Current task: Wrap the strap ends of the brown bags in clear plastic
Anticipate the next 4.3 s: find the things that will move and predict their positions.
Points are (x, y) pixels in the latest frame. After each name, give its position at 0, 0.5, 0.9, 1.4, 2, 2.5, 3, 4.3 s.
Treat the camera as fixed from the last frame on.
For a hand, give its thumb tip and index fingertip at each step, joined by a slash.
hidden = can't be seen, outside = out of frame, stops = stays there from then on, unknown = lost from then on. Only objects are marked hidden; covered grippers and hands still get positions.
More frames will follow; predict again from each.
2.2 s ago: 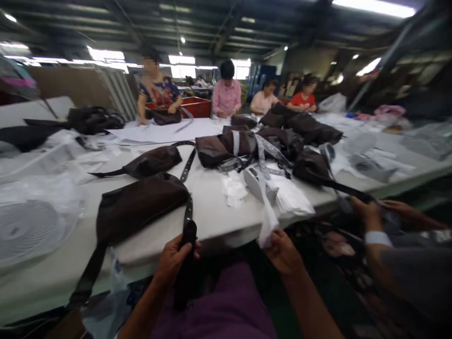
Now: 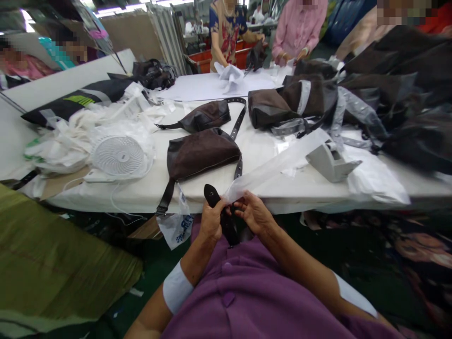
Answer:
long clear plastic sleeve: (275, 166) (269, 167) (273, 165) (280, 171) (294, 162) (289, 163) (283, 170) (317, 149)
left hand: (227, 198)/(224, 200) (203, 198)/(205, 200) (211, 211)/(212, 213) (233, 212)/(232, 214) (244, 218)/(243, 214) (240, 203)/(239, 207) (242, 208)/(243, 209) (259, 191)/(257, 190)
right hand: (244, 192)/(241, 194) (233, 181)/(240, 187) (231, 188)/(237, 195) (243, 195)/(242, 194) (264, 184)/(265, 182) (244, 207)/(242, 204) (256, 183)/(255, 188) (290, 156)/(280, 165)

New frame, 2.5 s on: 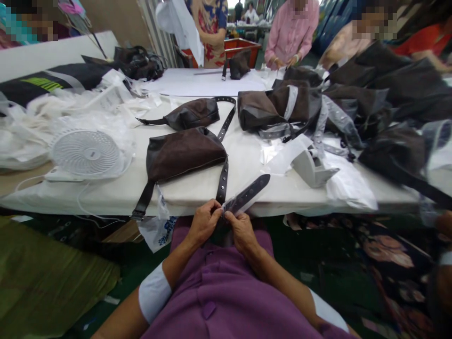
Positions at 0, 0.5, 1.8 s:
long clear plastic sleeve: (272, 169) (266, 176) (298, 157)
left hand: (220, 209)/(220, 213) (223, 214)/(224, 215) (240, 197)/(239, 196)
right hand: (224, 214)/(223, 210) (238, 189)/(237, 193) (271, 163)/(261, 172)

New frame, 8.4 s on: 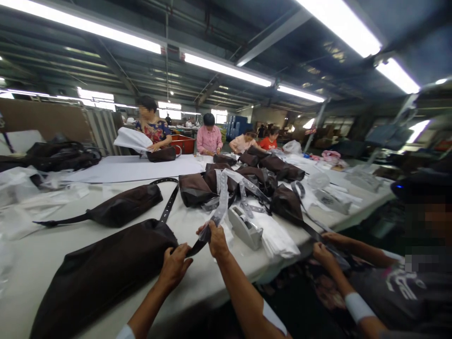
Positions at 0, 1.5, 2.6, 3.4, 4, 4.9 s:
long clear plastic sleeve: (223, 200) (225, 208) (220, 206) (219, 207) (215, 213) (218, 210)
left hand: (189, 257)/(192, 250) (183, 265)/(181, 261) (186, 264)/(185, 266) (185, 268)/(187, 266) (183, 265)/(184, 260) (174, 281)/(179, 259)

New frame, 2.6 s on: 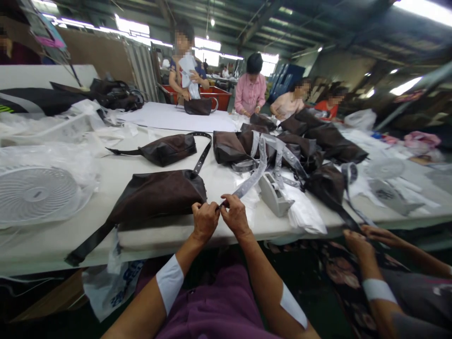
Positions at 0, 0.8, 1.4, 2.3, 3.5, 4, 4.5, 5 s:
brown bag with black studded strap: (160, 196) (160, 196) (159, 195) (162, 196) (156, 203) (156, 204) (149, 204) (154, 202)
long clear plastic sleeve: (261, 167) (261, 167) (256, 172) (260, 170) (256, 182) (242, 188) stops
left hand: (220, 208)/(218, 210) (219, 210)/(220, 209) (218, 208)/(219, 205) (211, 217)/(215, 202) (202, 229)/(203, 232) (197, 230)/(193, 228) (191, 227)/(191, 223) (192, 227)/(193, 219)
right hand: (225, 206)/(221, 199) (225, 204)/(220, 205) (227, 205)/(225, 203) (219, 213)/(214, 215) (222, 217)/(214, 217) (224, 200)/(214, 202) (207, 213)/(200, 205) (196, 220)/(189, 213)

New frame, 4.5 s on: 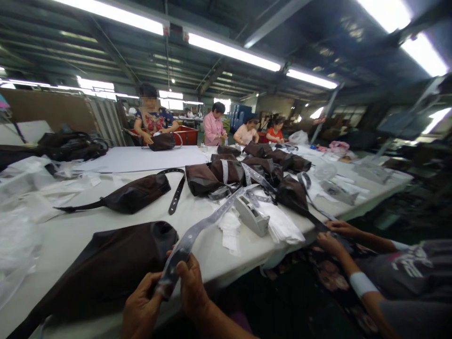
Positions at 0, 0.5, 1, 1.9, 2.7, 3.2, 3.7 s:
brown bag with black studded strap: (109, 266) (117, 262) (111, 258) (118, 239) (126, 245) (139, 257) (126, 265)
long clear plastic sleeve: (210, 220) (213, 218) (208, 217) (208, 204) (221, 209) (225, 231) (185, 234)
left hand: (166, 279)/(167, 274) (169, 279)/(169, 267) (172, 269)/(169, 278) (151, 232)/(157, 230) (188, 233)/(191, 232) (189, 288)/(195, 288) (190, 282)/(194, 276)
right hand: (182, 256)/(175, 248) (171, 268)/(163, 262) (185, 238)/(174, 246) (195, 205)/(191, 209) (206, 214)/(203, 216) (232, 220)/(223, 222) (170, 249)/(166, 239)

